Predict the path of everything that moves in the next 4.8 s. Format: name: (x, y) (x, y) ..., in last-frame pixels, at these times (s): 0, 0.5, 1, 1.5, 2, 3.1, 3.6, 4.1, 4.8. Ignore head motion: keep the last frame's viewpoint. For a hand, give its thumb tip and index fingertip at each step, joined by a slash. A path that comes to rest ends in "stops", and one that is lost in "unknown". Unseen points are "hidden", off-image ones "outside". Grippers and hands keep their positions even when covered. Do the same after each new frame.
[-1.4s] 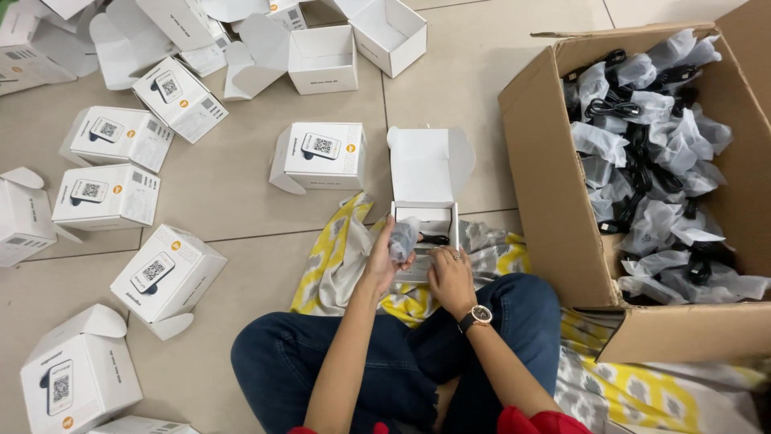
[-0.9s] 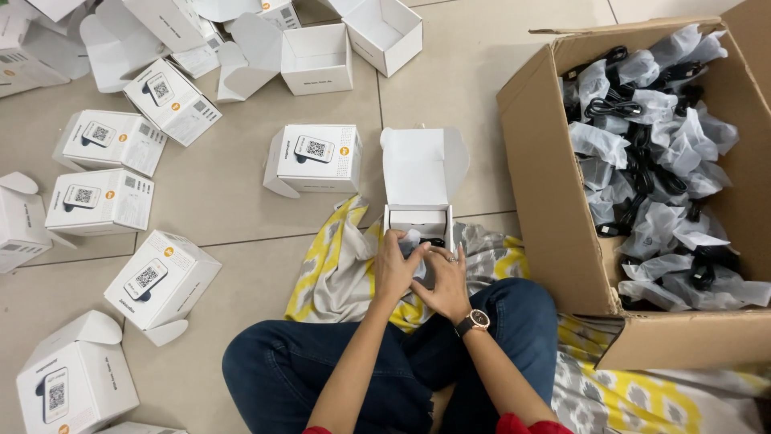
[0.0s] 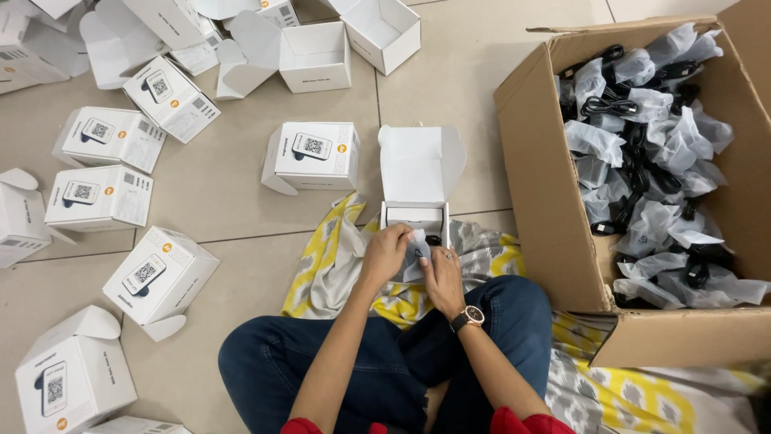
plastic-wrapped power adapter: (417, 247) (421, 246) (414, 249) (412, 238) (415, 236) (395, 251) hidden hidden hidden
white product box with hinged lid: (414, 218) (414, 218) (414, 218) (414, 218) (414, 218) (393, 243) (393, 237) (395, 230) (399, 230)
left hand: (412, 234)/(410, 234) (409, 244)/(416, 228) (419, 266)/(408, 240) (411, 253)/(411, 220) (408, 247)/(413, 222) (399, 270)/(393, 274) (399, 242)/(395, 241) (389, 270)/(407, 235) (391, 257)/(411, 231)
right hand: (426, 257)/(427, 255) (427, 254)/(431, 259) (431, 253)/(428, 254) (412, 266)/(423, 258) (414, 264)/(421, 256) (420, 285)/(438, 242) (420, 282)/(429, 246) (418, 282)/(430, 236) (423, 284)/(419, 250)

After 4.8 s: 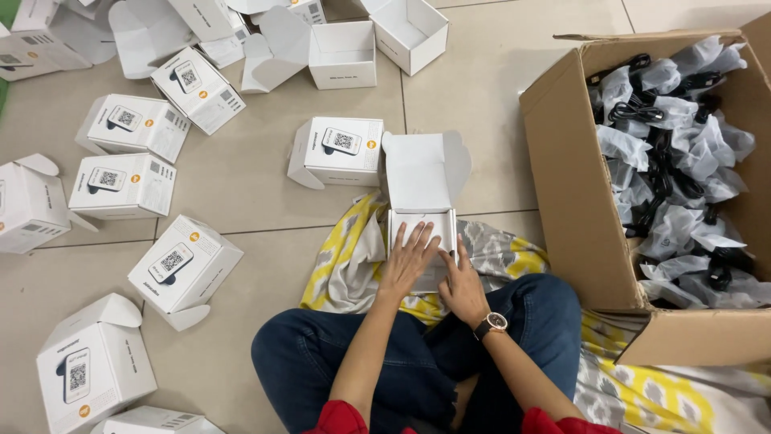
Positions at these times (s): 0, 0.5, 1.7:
white product box with hinged lid: (422, 228) (419, 226) (434, 239)
left hand: (410, 256)/(432, 230) (421, 249)/(427, 222) (416, 263)/(405, 245)
right hand: (445, 282)/(441, 249) (445, 280)/(436, 251) (453, 253)/(460, 243)

